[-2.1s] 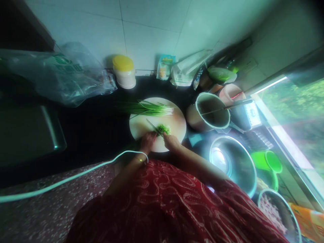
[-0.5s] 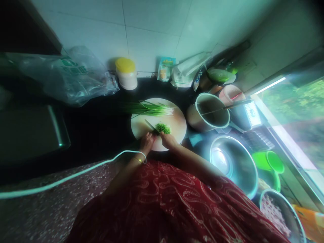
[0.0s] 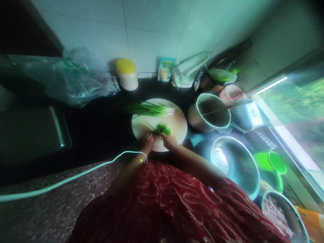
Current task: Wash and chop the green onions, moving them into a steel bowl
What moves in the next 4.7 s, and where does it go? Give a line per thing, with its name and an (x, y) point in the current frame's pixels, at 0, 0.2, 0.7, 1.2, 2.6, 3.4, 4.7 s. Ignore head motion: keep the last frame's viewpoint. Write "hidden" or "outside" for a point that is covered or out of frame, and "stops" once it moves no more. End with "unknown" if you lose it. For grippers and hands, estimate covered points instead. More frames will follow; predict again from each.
small bunch of green onions: (143, 141) (143, 141) (144, 141) (144, 141) (148, 138) stops

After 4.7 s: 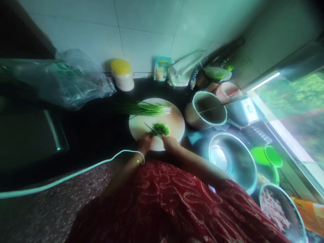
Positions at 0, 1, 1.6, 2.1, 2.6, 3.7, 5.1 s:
small bunch of green onions: (148, 137) (148, 137) (149, 136) (154, 133) stops

